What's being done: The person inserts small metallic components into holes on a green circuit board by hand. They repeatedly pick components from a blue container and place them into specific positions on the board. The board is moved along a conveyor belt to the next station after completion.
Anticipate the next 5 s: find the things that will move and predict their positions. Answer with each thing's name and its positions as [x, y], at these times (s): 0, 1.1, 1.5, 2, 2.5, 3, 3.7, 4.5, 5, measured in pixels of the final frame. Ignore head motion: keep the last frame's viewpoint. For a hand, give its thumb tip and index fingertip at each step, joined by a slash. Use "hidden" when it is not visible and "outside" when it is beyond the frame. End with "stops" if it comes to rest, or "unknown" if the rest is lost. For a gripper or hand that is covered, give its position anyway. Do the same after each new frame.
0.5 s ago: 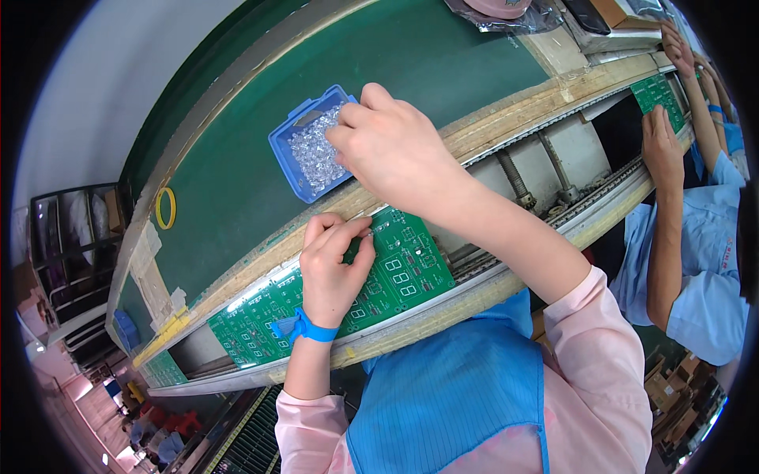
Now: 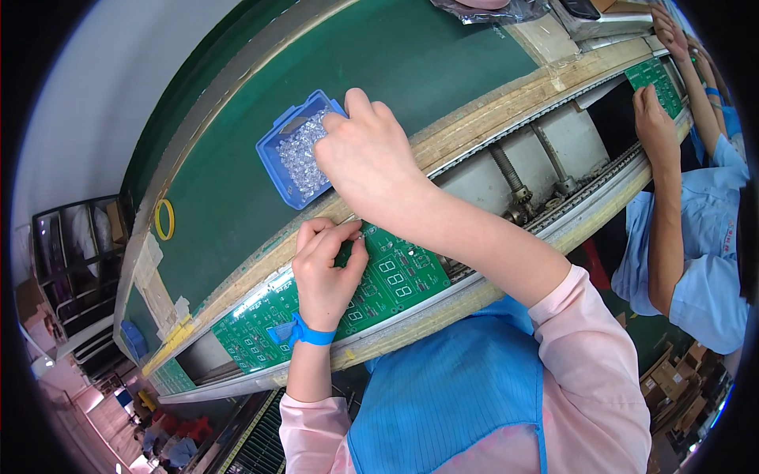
small clear LED: hidden hidden hidden [396, 196] [399, 246] [392, 251] [390, 275] [380, 249] [372, 260]
left hand: [356, 241]/[356, 225] [360, 244]/[358, 232] [364, 244]/[358, 220] [319, 156]/[312, 143] [318, 152]/[312, 149] [310, 156]/[310, 151] [304, 222]/[302, 208] [342, 260]/[341, 251] [345, 258]/[340, 250]
right hand: [343, 163]/[342, 156] [333, 165]/[334, 155] [323, 151]/[321, 143] [397, 193]/[390, 195] [405, 248]/[388, 238] [401, 254]/[392, 248] [399, 277]/[400, 269] [392, 250]/[386, 246] [388, 256]/[374, 255]

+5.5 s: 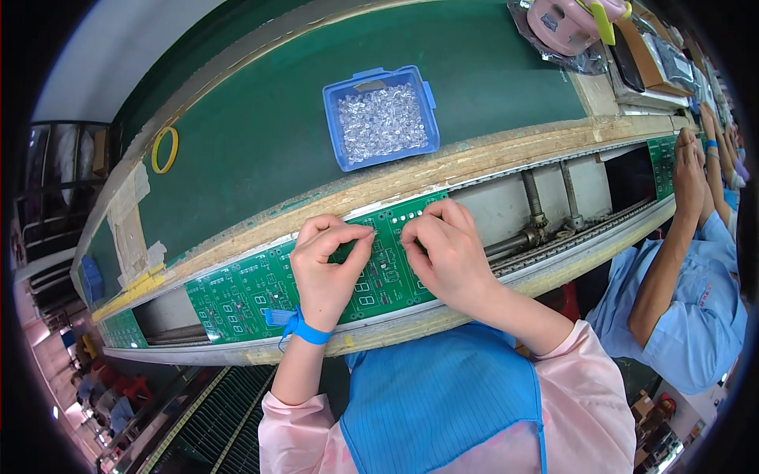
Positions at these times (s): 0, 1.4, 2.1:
small clear LED: [375, 232] [394, 232] [393, 235]
left hand: [367, 240]/[366, 230] [386, 241]/[388, 234] [387, 241]/[388, 236]
right hand: [413, 245]/[409, 241] [429, 247]/[431, 230] [431, 246]/[431, 228]

